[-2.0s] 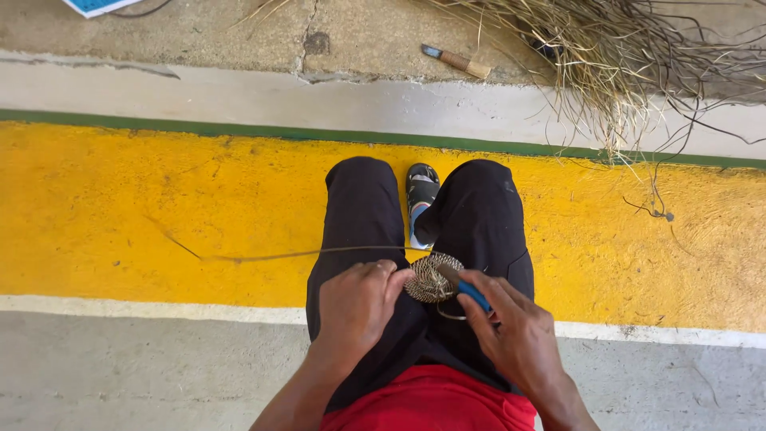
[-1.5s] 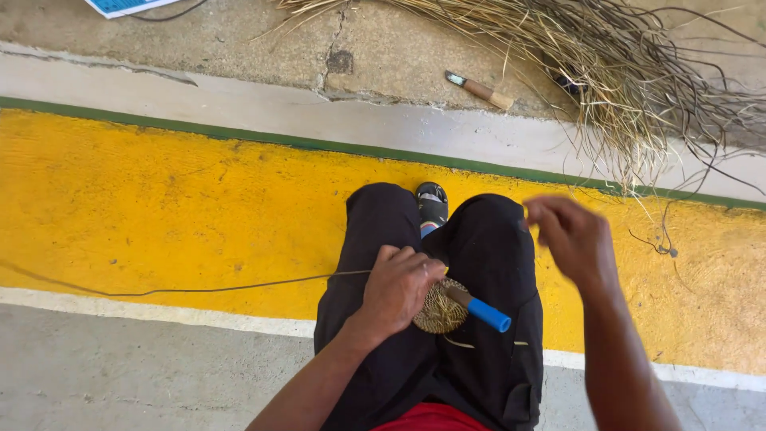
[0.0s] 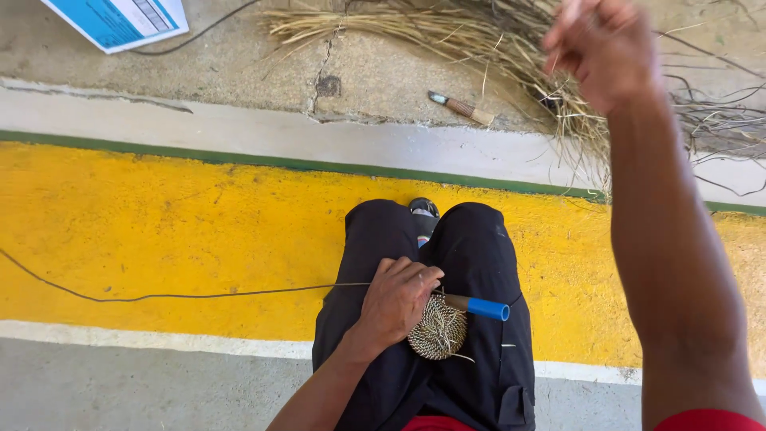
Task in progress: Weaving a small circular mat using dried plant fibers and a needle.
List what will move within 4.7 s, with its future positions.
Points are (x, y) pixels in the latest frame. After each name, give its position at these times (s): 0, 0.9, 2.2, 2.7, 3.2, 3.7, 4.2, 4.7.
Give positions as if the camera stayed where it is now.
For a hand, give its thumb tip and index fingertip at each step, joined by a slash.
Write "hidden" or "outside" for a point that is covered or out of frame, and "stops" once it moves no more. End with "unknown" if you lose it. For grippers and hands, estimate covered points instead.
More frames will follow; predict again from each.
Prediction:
small round woven mat: (437, 327) (435, 330) (438, 325) (458, 292) (440, 306) (441, 309) (448, 313) (436, 327)
blue-handled needle tool: (476, 306) (476, 306) (476, 306) (479, 314) (482, 384) (491, 348) stops
pale fiber weaving strand: hidden (467, 279) (427, 282) (456, 232) (458, 266) (485, 272) (481, 257) (477, 270)
left hand: (435, 286)/(440, 273) (409, 191)/(412, 194) (437, 298)/(433, 292) (455, 289)/(454, 282) (447, 284)/(445, 282) (449, 299)/(452, 295) (456, 298)/(456, 295) (445, 313)/(444, 309)
right hand: (568, 10)/(566, 18) (538, 373)/(531, 364) unknown

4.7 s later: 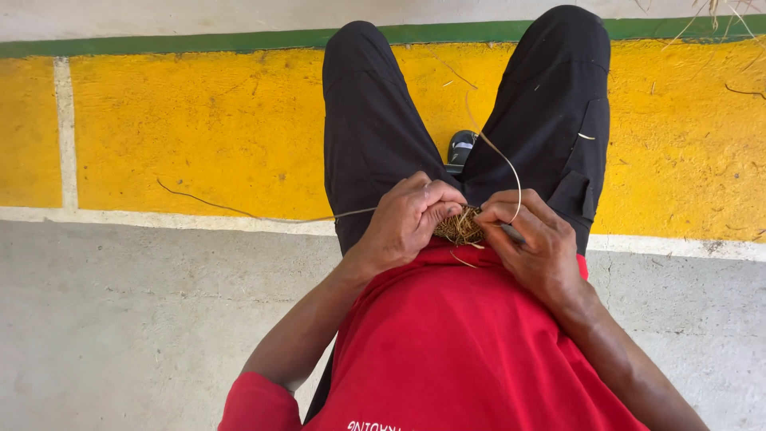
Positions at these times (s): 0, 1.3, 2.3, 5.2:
small round woven mat: (461, 225) (463, 231) (464, 248) (475, 230)
pale fiber weaving strand: (499, 153) (486, 176) (431, 186) (513, 279)
left hand: (461, 206)/(461, 202) (462, 214)/(461, 210) (452, 257)/(455, 246) (470, 217)/(471, 214)
right hand: (483, 222)/(486, 216) (480, 225)/(485, 220) (487, 272)/(487, 254) (744, 177)/(721, 177)

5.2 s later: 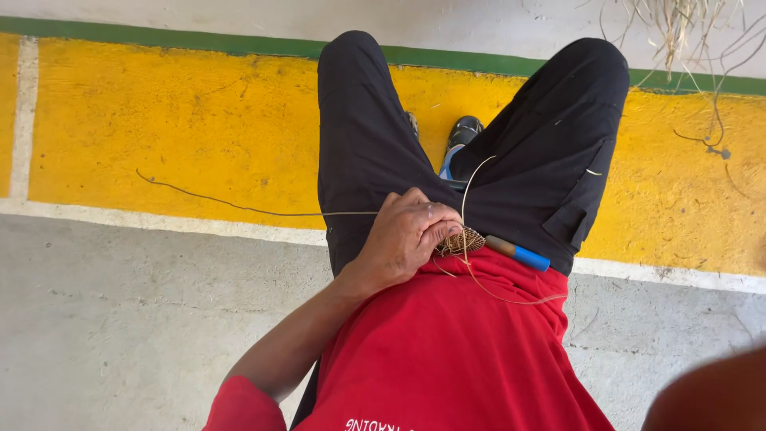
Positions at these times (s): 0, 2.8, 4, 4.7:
pale fiber weaving strand: (491, 291) (545, 164) (538, 167) (440, 292)
left hand: (459, 228)/(460, 226) (461, 233)/(466, 229) (462, 233)/(460, 211) (443, 224)/(467, 205)
right hand: (707, 209)/(686, 207) (715, 122)/(701, 137) (471, 227)/(473, 221) (464, 238)/(466, 225)

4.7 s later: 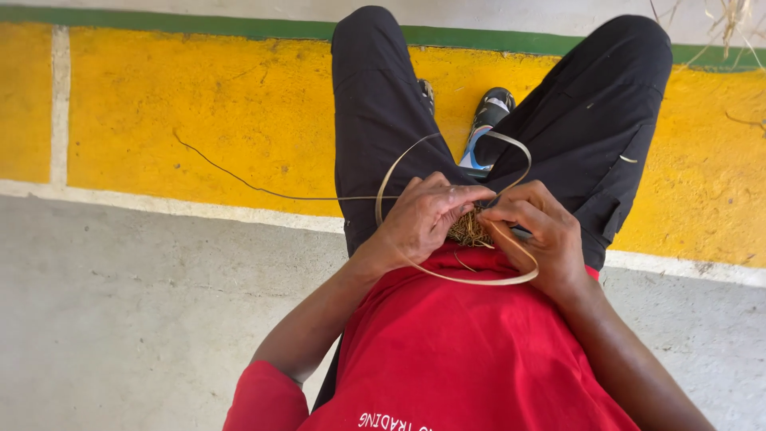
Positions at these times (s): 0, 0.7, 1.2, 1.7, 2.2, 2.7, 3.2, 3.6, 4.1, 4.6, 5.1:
pale fiber weaving strand: (461, 280) (536, 129) (515, 144) (542, 254) (501, 112) (512, 198) (505, 141) (565, 130) (478, 192) (550, 179) (554, 246)
left hand: (465, 212)/(490, 193) (478, 227)/(493, 222) (478, 217)/(491, 216) (473, 210)/(485, 208) (477, 210)/(490, 208) (473, 199)/(482, 195) (479, 198)/(474, 187) (474, 185)/(470, 181) (476, 186)/(482, 181) (473, 182)/(482, 186) (470, 179)/(481, 185)
right hand: (486, 226)/(489, 213) (605, 27)/(603, 43) (530, 103)/(536, 109) (489, 172)/(497, 186) (517, 27)/(536, 62) (501, 158)/(486, 163) (502, 151)/(497, 172) (675, 99)/(656, 89) (498, 202)/(485, 204) (568, 202)/(563, 193) (666, 306)/(669, 312)

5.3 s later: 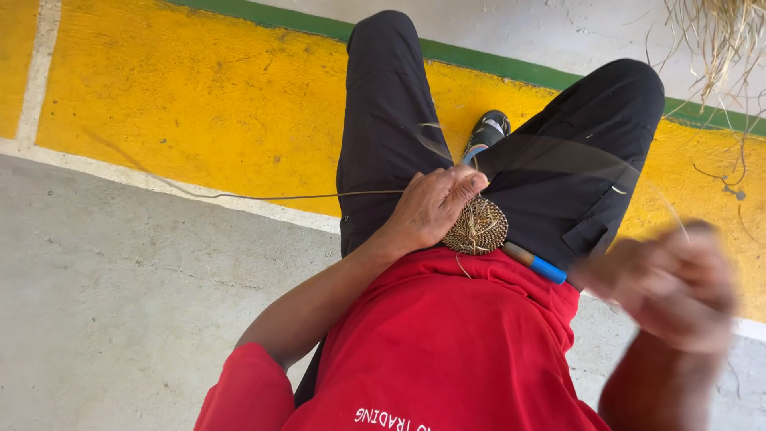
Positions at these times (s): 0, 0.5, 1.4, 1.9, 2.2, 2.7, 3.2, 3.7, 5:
small round woven mat: (476, 225) (481, 224) (473, 228) (466, 231) (475, 234) (478, 237) (477, 226) (475, 228) (476, 241)
pale fiber weaving strand: (574, 150) (527, 123) (525, 261) (502, 295) (456, 340) (513, 161) (512, 199) (497, 187) (439, 160)
left hand: (480, 180)/(478, 180) (490, 219)/(487, 196) (483, 219)/(494, 195) (469, 226)/(489, 196) (470, 222)/(484, 203) (475, 228)/(476, 223) (471, 211)/(478, 203) (471, 208)/(478, 208) (479, 231)/(488, 227)
right hand: (661, 285)/(662, 262) (512, 212)/(517, 207) (492, 221)/(498, 211) (486, 226)/(490, 218) (503, 207)/(496, 203) (563, 97)/(555, 97) (499, 183)/(484, 172) (552, 90)/(545, 107) (501, 134)/(519, 155)

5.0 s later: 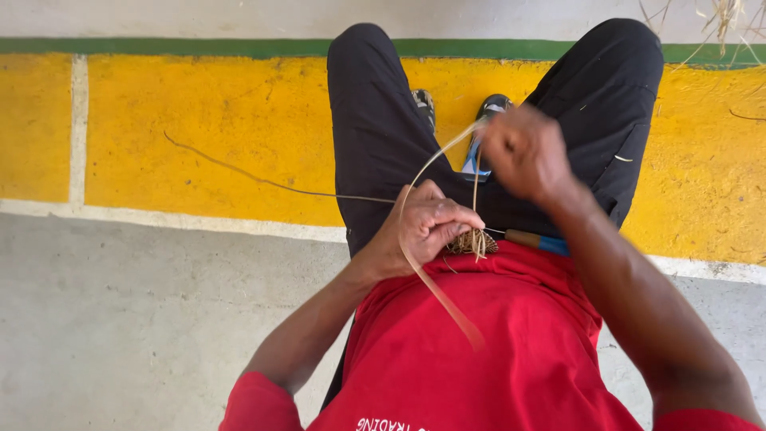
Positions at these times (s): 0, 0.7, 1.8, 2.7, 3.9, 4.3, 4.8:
small round woven mat: (470, 242) (470, 232) (468, 230) (467, 226) (475, 229) (473, 232) (450, 245)
pale fiber weaving strand: (425, 168) (510, 122) (532, 152) hidden (466, 112) (573, 55) (536, 342)
left hand: (472, 232)/(480, 226) (467, 215)/(479, 211) (467, 197)/(476, 189) (452, 184)/(463, 190) (476, 219)/(467, 200) (475, 222)/(469, 205) (427, 251)/(426, 238)
right hand: (480, 133)/(503, 150) (476, 155)/(495, 169) (485, 212)/(480, 210) unknown

